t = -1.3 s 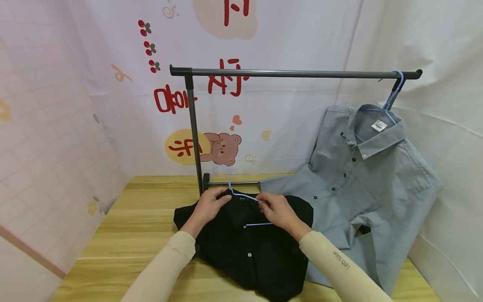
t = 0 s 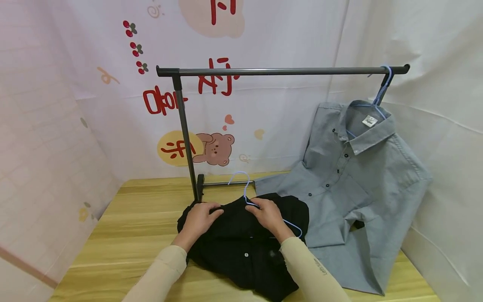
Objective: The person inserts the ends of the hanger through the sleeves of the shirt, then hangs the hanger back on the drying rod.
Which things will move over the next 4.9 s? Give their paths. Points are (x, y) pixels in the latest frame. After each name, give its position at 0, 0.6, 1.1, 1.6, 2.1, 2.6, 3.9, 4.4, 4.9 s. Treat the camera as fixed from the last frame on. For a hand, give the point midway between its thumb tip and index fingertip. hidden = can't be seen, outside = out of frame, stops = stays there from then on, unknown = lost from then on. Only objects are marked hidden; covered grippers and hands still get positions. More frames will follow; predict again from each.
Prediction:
light blue hanger: (247, 200) (253, 200) (258, 197) (262, 198) (266, 196) (271, 197) (273, 198) stops
left hand: (223, 210) (186, 221) (176, 215) (187, 220) (174, 207) (169, 217) (130, 213) unknown
right hand: (246, 206) (251, 205) (258, 206) (261, 208) (264, 204) (270, 206) (273, 208) stops

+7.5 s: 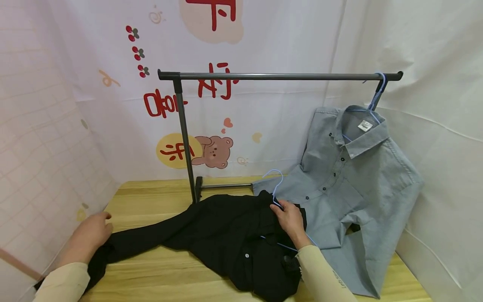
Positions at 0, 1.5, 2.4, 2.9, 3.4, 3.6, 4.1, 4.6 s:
light blue hanger: (275, 200) (222, 190) (208, 186) (204, 184) (202, 185) (200, 185) (203, 187) (214, 185)
right hand: (274, 209) (264, 199) (268, 193) (259, 199) (270, 184) (269, 185) (269, 187) (246, 189)

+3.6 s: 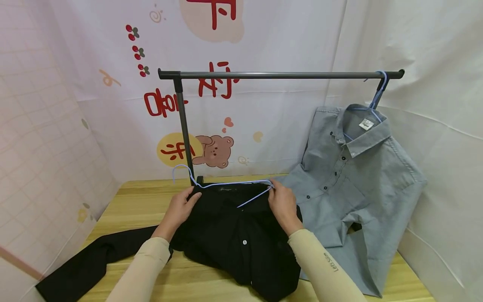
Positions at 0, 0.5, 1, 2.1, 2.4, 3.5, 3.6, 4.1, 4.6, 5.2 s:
black button-up shirt: (239, 234) (239, 232) (238, 236) (235, 235) (236, 232) (231, 231) (229, 228) (223, 212) (219, 219) (219, 212)
light blue hanger: (201, 185) (204, 186) (214, 184) (216, 183) (232, 174) (218, 175) (214, 169) (199, 155) (191, 160) (176, 158)
left hand: (200, 194) (201, 193) (210, 190) (208, 191) (190, 195) (197, 186) (192, 182) (179, 171) (173, 176) (159, 174)
right hand: (270, 184) (270, 186) (247, 188) (251, 191) (261, 184) (262, 192) (265, 192) (275, 193) (286, 198) (301, 186)

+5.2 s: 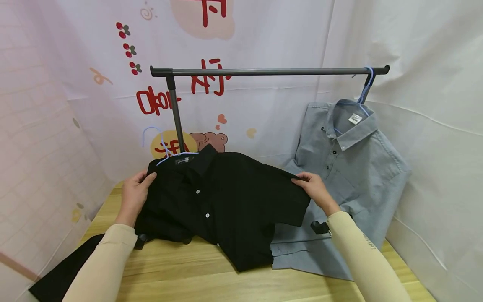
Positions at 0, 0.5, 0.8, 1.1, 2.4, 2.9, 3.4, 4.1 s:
black button-up shirt: (214, 208) (215, 205) (213, 206) (213, 208) (216, 206) (217, 209) (216, 214) (224, 218)
light blue hanger: (171, 155) (171, 155) (169, 158) (175, 161) (180, 158) (186, 162) (203, 173) (223, 176)
left hand: (154, 172) (154, 173) (153, 177) (158, 179) (165, 177) (168, 180) (182, 185) (181, 189)
right hand: (293, 181) (322, 171) (330, 173) (311, 176) (271, 188) (280, 168) (246, 189) (263, 200)

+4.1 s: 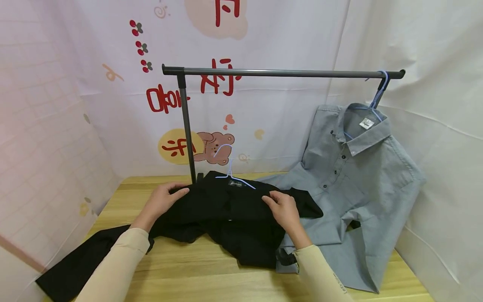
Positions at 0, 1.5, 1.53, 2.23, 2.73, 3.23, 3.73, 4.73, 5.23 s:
black button-up shirt: (230, 219) (250, 211) (250, 211) (254, 207) (255, 206) (254, 206) (249, 207) stops
light blue hanger: (230, 176) (279, 167) (279, 167) (290, 164) (291, 166) (297, 169) (301, 170) (303, 173) (307, 173)
right hand: (270, 203) (305, 208) (305, 208) (306, 207) (306, 207) (312, 212) (312, 212) (312, 211) (316, 215)

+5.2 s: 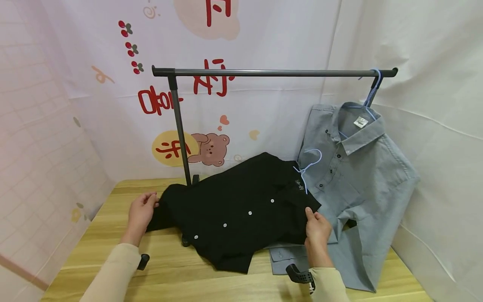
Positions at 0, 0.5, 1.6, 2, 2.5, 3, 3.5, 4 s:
black button-up shirt: (243, 211) (243, 211) (244, 210) (243, 210) (241, 208) (238, 202) (242, 209) (243, 209)

